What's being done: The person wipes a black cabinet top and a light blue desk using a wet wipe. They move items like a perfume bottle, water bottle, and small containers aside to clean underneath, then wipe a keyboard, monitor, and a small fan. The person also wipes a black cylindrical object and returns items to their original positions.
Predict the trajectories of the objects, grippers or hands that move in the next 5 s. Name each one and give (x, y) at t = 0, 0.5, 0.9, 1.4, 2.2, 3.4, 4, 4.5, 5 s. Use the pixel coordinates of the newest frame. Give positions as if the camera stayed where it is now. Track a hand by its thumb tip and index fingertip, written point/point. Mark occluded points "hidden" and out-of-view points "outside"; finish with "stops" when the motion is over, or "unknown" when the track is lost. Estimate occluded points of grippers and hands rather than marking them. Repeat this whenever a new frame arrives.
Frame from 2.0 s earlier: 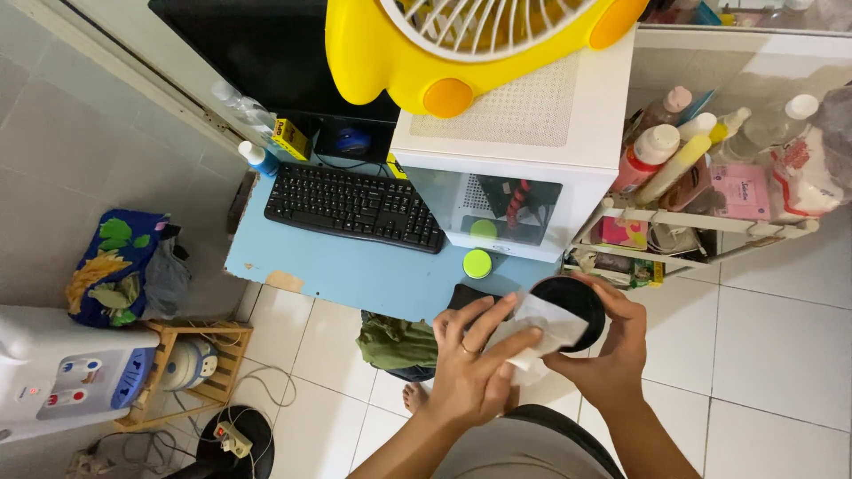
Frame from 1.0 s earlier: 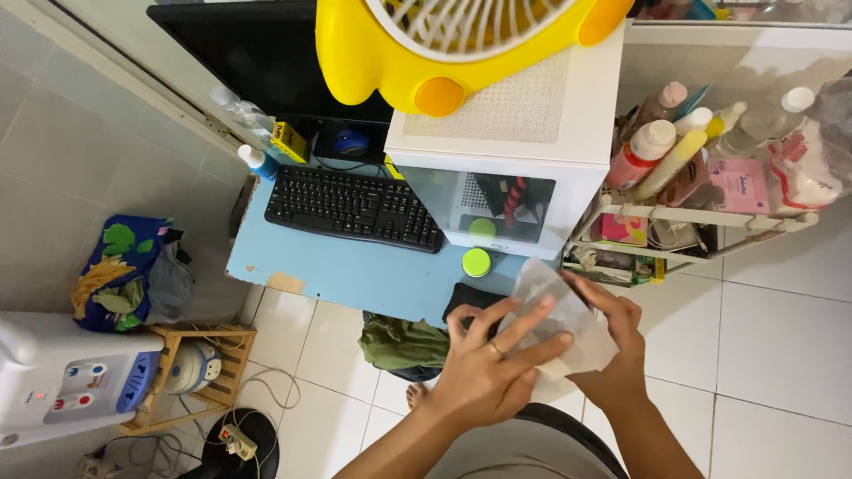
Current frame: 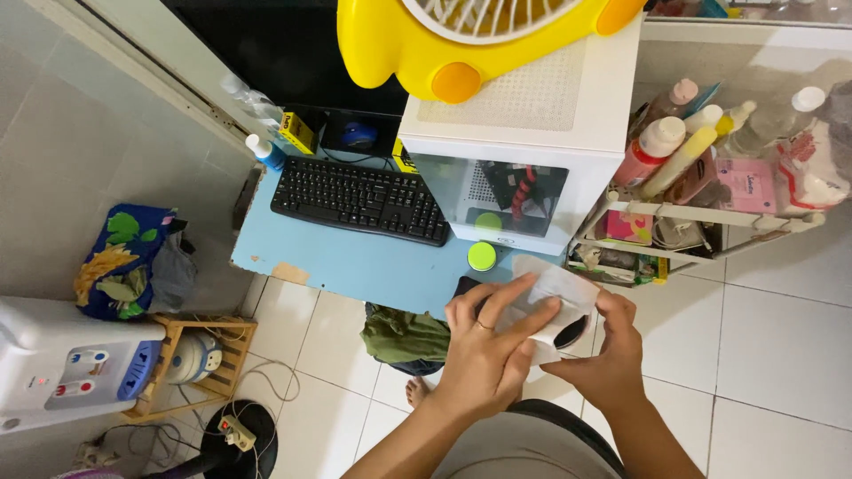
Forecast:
white wet wipe: (552, 303) (541, 305) (528, 312) (536, 328) (541, 351) (523, 332) (419, 318) (403, 275) (432, 263)
round jar with black lid: (564, 322) (565, 321) (564, 306) (557, 297) (529, 375) (550, 336) (536, 277) (533, 264) (533, 264)
left hand: (529, 341)/(556, 307) (520, 333)/(546, 303) (506, 346)/(533, 318) (513, 367)/(543, 334) (505, 363)/(546, 370) (508, 362)/(529, 351) (397, 295)/(404, 307) (411, 284)/(414, 265) (472, 269)/(463, 242)
right hand: (533, 356)/(583, 289) (545, 360)/(581, 290) (542, 347)/(582, 278) (547, 349)/(580, 278) (538, 384)/(533, 316) (519, 373)/(545, 296) (523, 301)/(550, 259) (496, 316)/(499, 285) (498, 329)/(478, 308)

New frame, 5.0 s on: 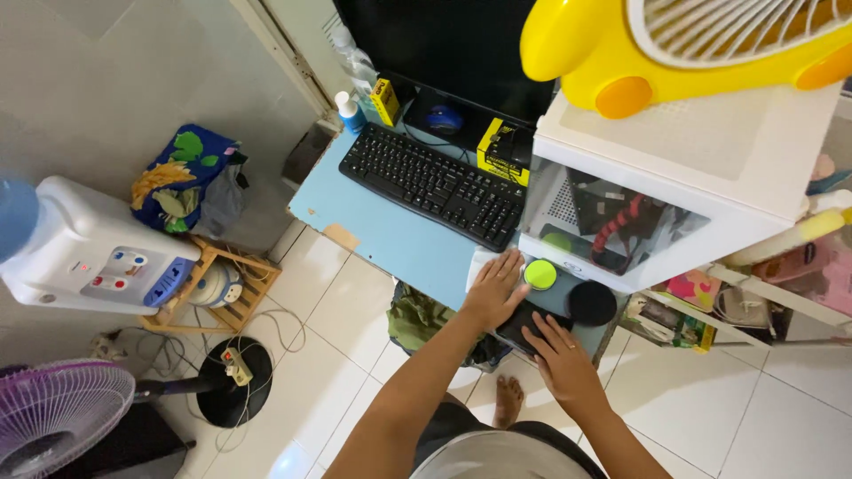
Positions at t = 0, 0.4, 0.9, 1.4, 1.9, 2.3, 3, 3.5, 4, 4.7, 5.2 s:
white wet wipe: (487, 270) (477, 274) (415, 253) (395, 251) (395, 249) (461, 254) (341, 177) (507, 226) (446, 183) (411, 155) (384, 149)
black keyboard: (433, 185) (433, 185) (433, 185) (433, 185) (431, 175) (407, 158) (386, 79) (383, 82) (389, 79) (400, 85) (405, 90)
left hand: (528, 289)/(523, 258) (503, 303)/(501, 266) (446, 273)/(433, 238) (409, 284)/(416, 249) (407, 288)/(413, 248) (468, 290)/(485, 261) (366, 182)/(358, 161) (524, 250)/(540, 236) (456, 191)/(464, 190) (428, 159)/(427, 146) (401, 151)/(396, 132)
right hand: (536, 356)/(522, 329) (535, 354)/(521, 326) (493, 294)/(502, 275) (524, 241)/(521, 244) (533, 230)/(533, 230) (539, 226)/(536, 220) (551, 177)/(542, 167) (553, 175)/(546, 162) (555, 178)/(549, 159) (557, 184)/(552, 165) (544, 187)/(554, 176)

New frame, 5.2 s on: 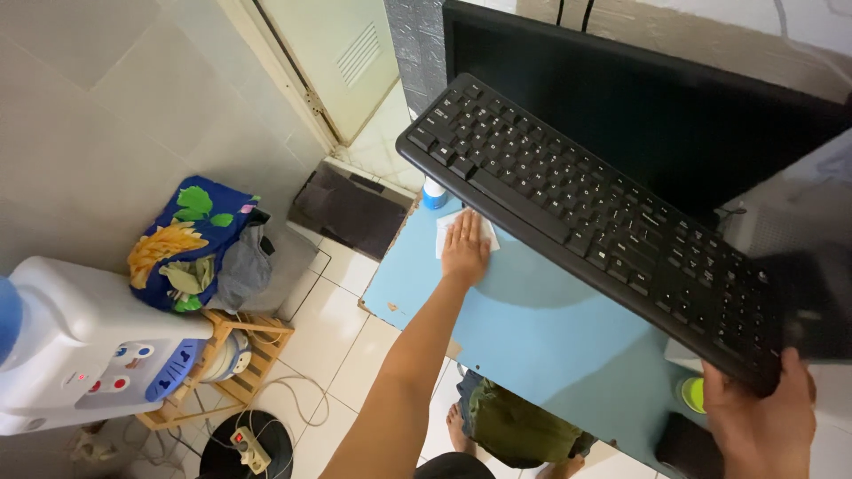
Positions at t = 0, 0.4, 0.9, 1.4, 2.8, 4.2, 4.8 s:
white wet wipe: (465, 234) (442, 225) (397, 244) (349, 264) (427, 299) (462, 315) (451, 302)
black keyboard: (592, 226) (589, 231) (564, 317) (538, 313) (538, 277) stops
left hand: (488, 238)/(477, 214) (482, 228)/(467, 208) (449, 238)/(443, 227) (340, 277)/(351, 275) (442, 319)/(451, 289) (466, 327)/(478, 312) (432, 297)/(442, 294)
right hand: (773, 346)/(770, 323) (761, 359)/(765, 331) (671, 415)/(749, 401) (651, 380)/(649, 367) (592, 346)/(639, 321) (503, 209)/(505, 208) (536, 205)/(546, 175)

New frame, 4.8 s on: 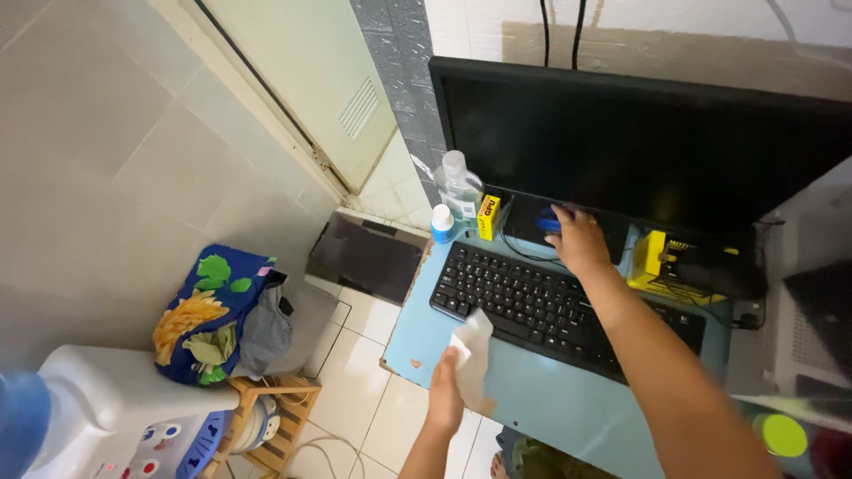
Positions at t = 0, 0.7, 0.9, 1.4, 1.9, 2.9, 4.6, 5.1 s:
white wet wipe: (471, 353) (540, 234) (535, 225) (552, 210) (578, 234) (586, 247) (585, 405) (446, 367)
blue computer mouse: (556, 222) (649, 387) (670, 411) (676, 410) (709, 377) (674, 348) (589, 241) (589, 241)
left hand: (450, 350)/(461, 343) (561, 244)/(550, 223) (579, 228)/(537, 205) (583, 213)/(537, 196) (624, 252)/(590, 215) (593, 261)/(590, 264) (616, 433)/(614, 388) (465, 382)/(466, 354)
right hand: (548, 237)/(553, 205) (642, 406)/(665, 370) (660, 429)/(690, 394) (659, 434)/(698, 391) (695, 394)/(736, 355) (661, 361)/(684, 326) (668, 421)/(681, 385) (748, 476)/(754, 437)

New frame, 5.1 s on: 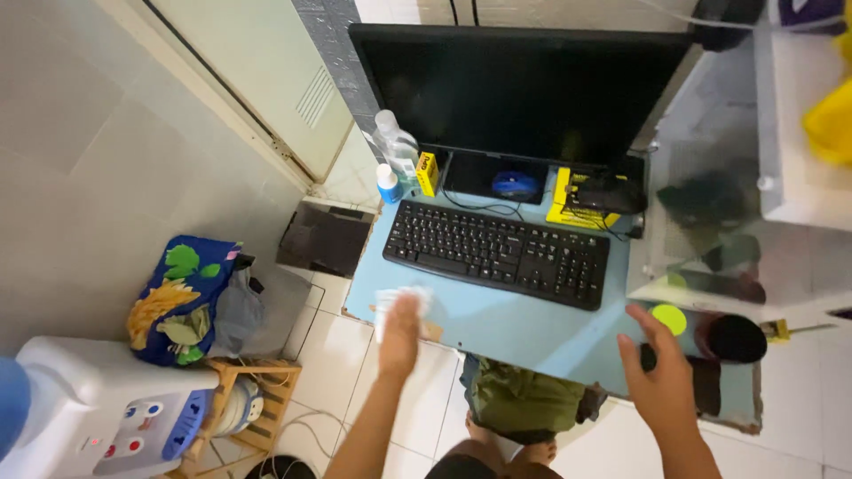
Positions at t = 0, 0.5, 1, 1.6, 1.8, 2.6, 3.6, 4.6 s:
white wet wipe: (402, 310) (583, 360) (398, 302) (329, 39) (427, 32) (459, 38) (440, 20) (577, 157)
left hand: (420, 321)/(419, 297) (585, 385)/(608, 360) (408, 299)/(410, 282) (348, 59)/(340, 34) (445, 48)/(454, 19) (472, 56)/(492, 21) (432, 33)/(439, 17) (556, 171)/(591, 173)
right hand: (624, 337)/(629, 309) (688, 388)/(691, 358) (674, 397)/(670, 366) (644, 352)/(647, 332) (632, 339)/(638, 319) (612, 313)/(622, 294) (602, 308)/(612, 286) (641, 350)/(654, 328)

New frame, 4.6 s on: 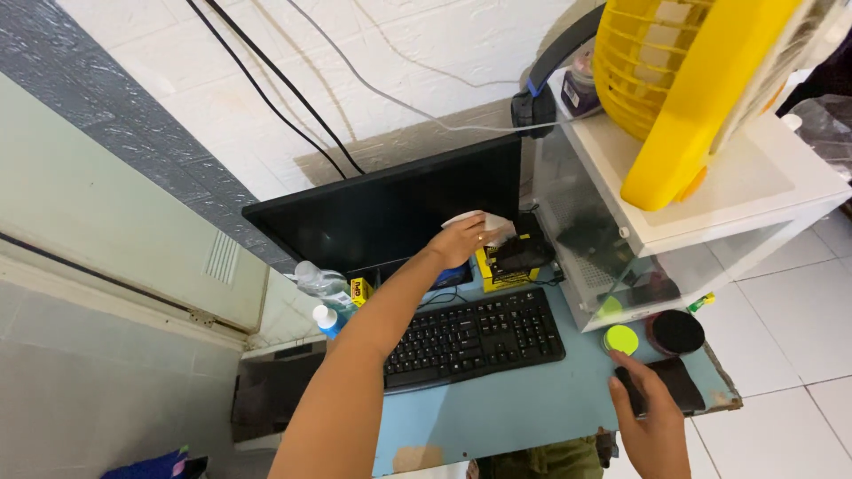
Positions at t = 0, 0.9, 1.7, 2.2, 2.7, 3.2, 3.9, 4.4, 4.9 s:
white wet wipe: (482, 228) (436, 199) (413, 244) (459, 237) (593, 193) (608, 231) (600, 260) (622, 298) (646, 297)
left hand: (471, 245)/(499, 235) (432, 216)/(464, 197) (414, 256)/(430, 242) (442, 242)/(449, 220) (577, 244)/(588, 177) (607, 294)/(606, 225) (613, 319)/(592, 261) (626, 337)/(647, 295) (646, 343)/(676, 296)
right hand: (615, 381)/(614, 355) (593, 368)/(588, 343) (560, 368)/(558, 341) (582, 384)/(578, 358) (671, 382)/(661, 355) (715, 359)/(698, 336) (739, 364)/(721, 344) (746, 371)/(727, 342) (783, 362)/(762, 330)

